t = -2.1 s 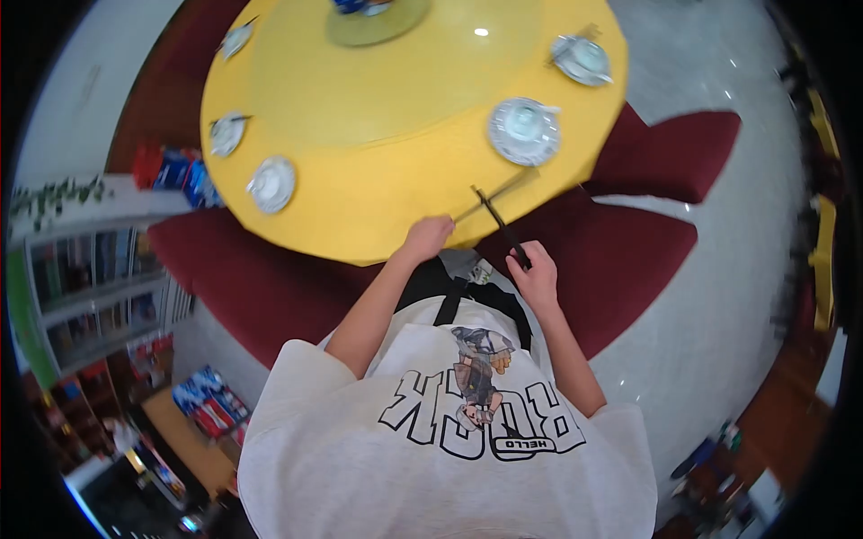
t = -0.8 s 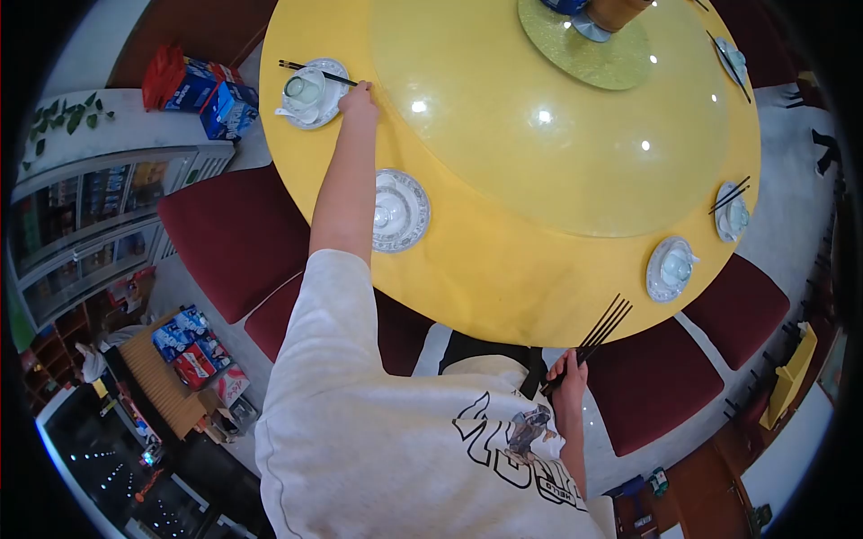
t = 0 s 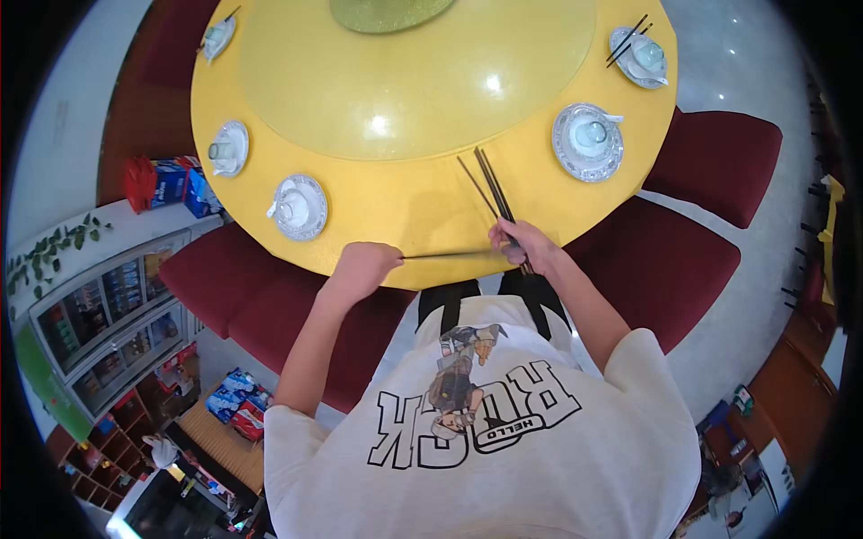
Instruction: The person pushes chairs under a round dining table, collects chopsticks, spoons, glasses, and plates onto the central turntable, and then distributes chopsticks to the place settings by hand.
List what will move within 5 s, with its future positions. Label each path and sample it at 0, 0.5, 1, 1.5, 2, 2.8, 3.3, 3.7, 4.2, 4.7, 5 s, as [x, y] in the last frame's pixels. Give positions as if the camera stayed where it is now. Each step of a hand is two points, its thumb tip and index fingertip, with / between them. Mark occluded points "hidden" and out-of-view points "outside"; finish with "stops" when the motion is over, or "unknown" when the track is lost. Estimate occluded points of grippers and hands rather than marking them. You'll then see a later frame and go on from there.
bundle of black chopsticks: [502, 209] [600, 263] [636, 298] [597, 224] [417, 260] [382, 206] [417, 70] [408, 50] [403, 56] [412, 66] [412, 66]
pair of black chopsticks: [628, 42] [628, 42] [628, 40] [534, 89] [390, 274] hidden hidden hidden hidden hidden hidden
white ceramic spoon: [279, 201] [279, 201] [279, 201] [279, 201] [279, 201] [279, 201] [279, 201] [279, 201] [278, 199] [283, 192] [260, 200]
left hand: [399, 258]/[393, 261] [585, 134]/[583, 131] [607, 65]/[599, 63] [503, 165]/[506, 180] [346, 269]/[349, 258] [383, 196]/[386, 207] [369, 200]/[370, 193] [322, 257]/[324, 253] [268, 226]/[261, 219] [269, 214]/[267, 212] [261, 230]/[263, 230]
right hand: [501, 221]/[495, 237] [592, 282]/[588, 289] [622, 298]/[616, 299] [594, 237]/[581, 249] [427, 298]/[431, 299] [401, 224]/[400, 214] [427, 101]/[438, 95] [419, 80]/[428, 71] [412, 87]/[428, 70] [422, 151]/[425, 140] [316, 222]/[318, 221]

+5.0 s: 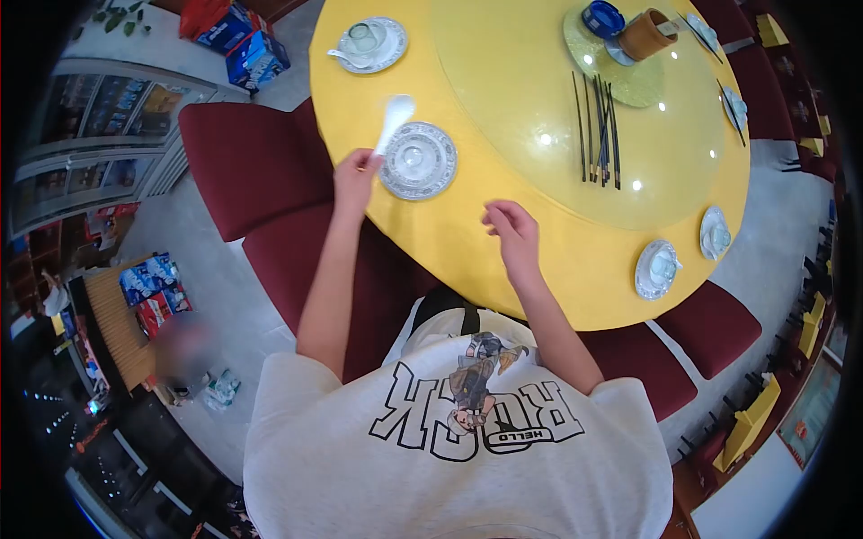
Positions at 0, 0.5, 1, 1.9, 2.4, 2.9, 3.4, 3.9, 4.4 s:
white ceramic spoon: [392, 124] [527, 181] [581, 256] [551, 248] [610, 273] [622, 358] [620, 373] [632, 322] [559, 254]
white ceramic spoon: [345, 57] [345, 57] [344, 61] [479, 199] [621, 299] hidden hidden hidden hidden
white ceramic spoon: [673, 260] [673, 260] [673, 260] [673, 260] [673, 260] [673, 260] [676, 260] [650, 225] [554, 246]
left hand: [379, 158]/[378, 158] [386, 117]/[393, 119] [324, 51]/[322, 54] [435, 214]/[436, 210] [591, 304]/[589, 302] [683, 282]/[680, 276] [680, 265]/[679, 261] [656, 205]/[652, 200] [529, 258]/[526, 255]
right hand: [493, 210]/[486, 208] [513, 188]/[502, 189] [569, 263]/[561, 264] [548, 256]/[539, 255] [606, 286]/[597, 287] [620, 365]/[613, 366] [617, 379]/[611, 378] [628, 337]/[622, 336] [565, 254]/[550, 259]

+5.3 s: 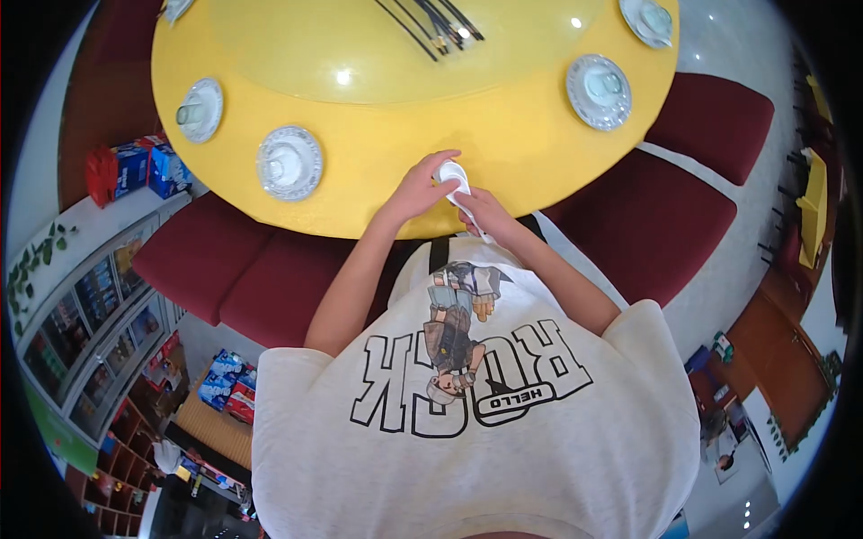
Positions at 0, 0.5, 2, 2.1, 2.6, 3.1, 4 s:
white ceramic spoon: [456, 185] [518, 177] [585, 181] [566, 176] [449, 206] [395, 230] [384, 166]
white ceramic spoon: [657, 39] [657, 39] [587, 53] [566, 119] [442, 202] hidden hidden
left hand: [454, 179]/[456, 157] [514, 169]/[515, 156] [554, 39]/[546, 39] [530, 92]/[522, 89] [434, 200]/[427, 196] [384, 223]/[384, 212] [360, 162]/[363, 154]
right hand: [457, 193]/[456, 204] [524, 190]/[520, 199] [589, 191]/[578, 198] [576, 179]/[559, 193] [448, 212]/[447, 227] [393, 237]/[399, 250] [395, 172]/[399, 187]

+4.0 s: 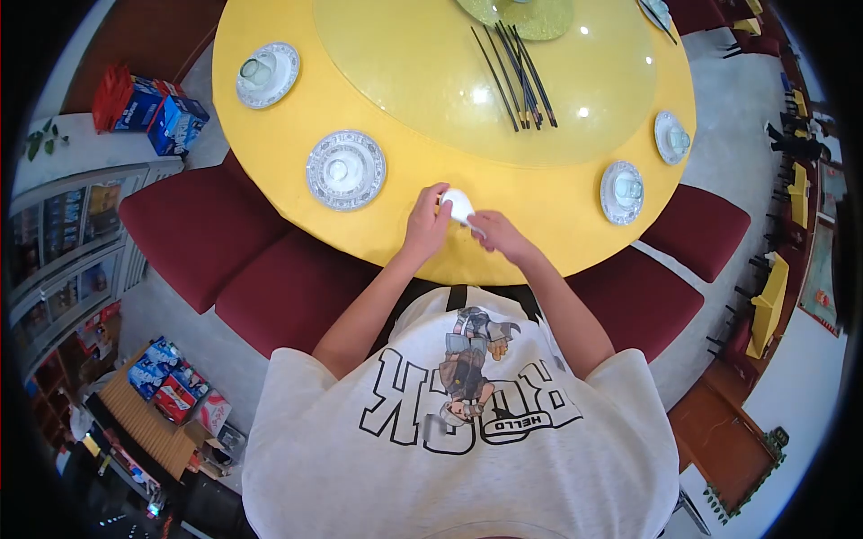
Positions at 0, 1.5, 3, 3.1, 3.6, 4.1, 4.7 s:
white ceramic spoon: [460, 209] [442, 41] [448, 54] stops
clear drinking glass: [338, 170] [338, 170] [337, 169] [336, 168] [438, 201] [498, 257] [584, 129]
green-tinted drinking glass: [256, 71] [256, 71] [256, 71] [256, 71] [256, 71] [263, 65] [454, 72]
left hand: [444, 198]/[446, 191] [365, 283]/[368, 280] [350, 184]/[331, 159] [348, 182]/[329, 160] [332, 139]/[317, 122] [268, 73]/[245, 65] [468, 85]/[448, 64]
right hand: [468, 218]/[463, 232] [450, 53]/[457, 41] [388, 228]/[383, 228] [386, 220]/[382, 223] [443, 182]/[429, 188] [502, 245]/[493, 247] [579, 135]/[588, 120]

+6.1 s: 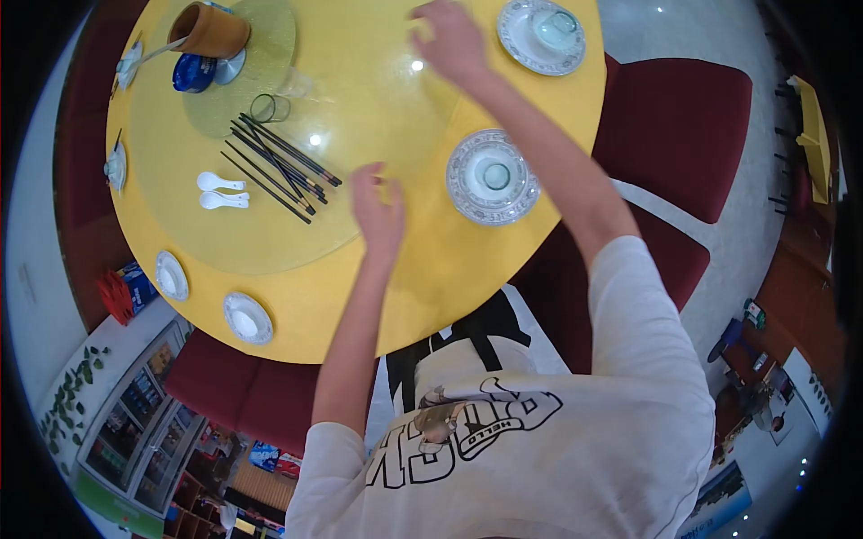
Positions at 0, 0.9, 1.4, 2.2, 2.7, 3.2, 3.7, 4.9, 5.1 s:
green-tinted drinking glass: [495, 175] [339, 150] [290, 132] stops
green-tinted drinking glass: [557, 28] outside [361, 96] [308, 101] stops
small white patterned bowl: [245, 322] [245, 322] [245, 322] [245, 322] [251, 309] [287, 312] [340, 312] [450, 279] [459, 276]
small white patterned bowl: [167, 278] [167, 278] [167, 278] [167, 278] [167, 278] [167, 278] [174, 278] [447, 287] [452, 284]
left hand: [395, 185]/[379, 167] [353, 154]/[328, 139] [306, 133]/[276, 130] [290, 324]/[287, 322] [250, 329]/[254, 329] [213, 318]/[221, 318] [179, 287]/[186, 286] [433, 291]/[434, 279] [445, 287]/[447, 278]
right hand: [414, 34]/[414, 19] [514, 1]/outside [356, 107]/[349, 89] [305, 124]/[303, 85] [310, 307]/[309, 301] [281, 323]/[279, 313] [338, 328]/[333, 300] [481, 264]/[461, 254] [478, 267]/[464, 256]

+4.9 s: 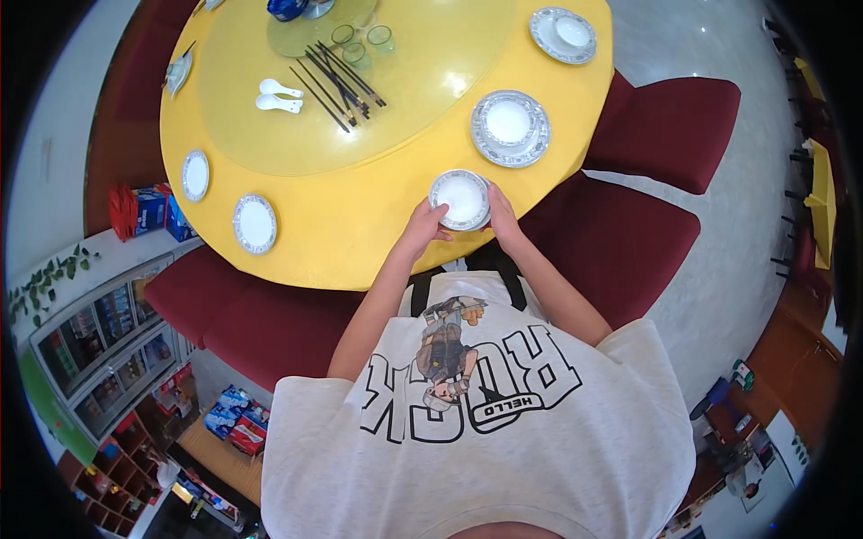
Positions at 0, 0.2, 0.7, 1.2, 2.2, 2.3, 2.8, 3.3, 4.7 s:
small white patterned bowl: [461, 202] [469, 205] [430, 201] [418, 199] [431, 199] [431, 199] [431, 199] [431, 199] [282, 141]
small white patterned bowl: [458, 199] [463, 203] [430, 197] [420, 196] hidden hidden hidden hidden hidden
small white patterned bowl: [508, 123] [508, 123] [507, 121] [444, 193] [431, 195] [431, 195] [431, 195] hidden hidden
small white patterned bowl: [570, 32] [570, 32] [570, 32] [570, 32] [571, 33] [571, 33] [449, 149] [430, 197] [278, 139]
left hand: [444, 202]/[446, 198] [454, 212]/[458, 208] [424, 212]/[420, 203] [413, 206]/[419, 206] [396, 220]/[402, 220] [390, 226]/[395, 225] [400, 214]/[407, 214] [416, 211]/[411, 219] [264, 149]/[272, 153]
right hand: [492, 186]/[475, 182] [488, 189]/[477, 184] [523, 131]/[529, 131] [469, 189]/[472, 189] [570, 42]/[563, 49] [571, 42]/[565, 45] [473, 149]/[482, 157] [456, 197]/[468, 197] [293, 129]/[302, 133]

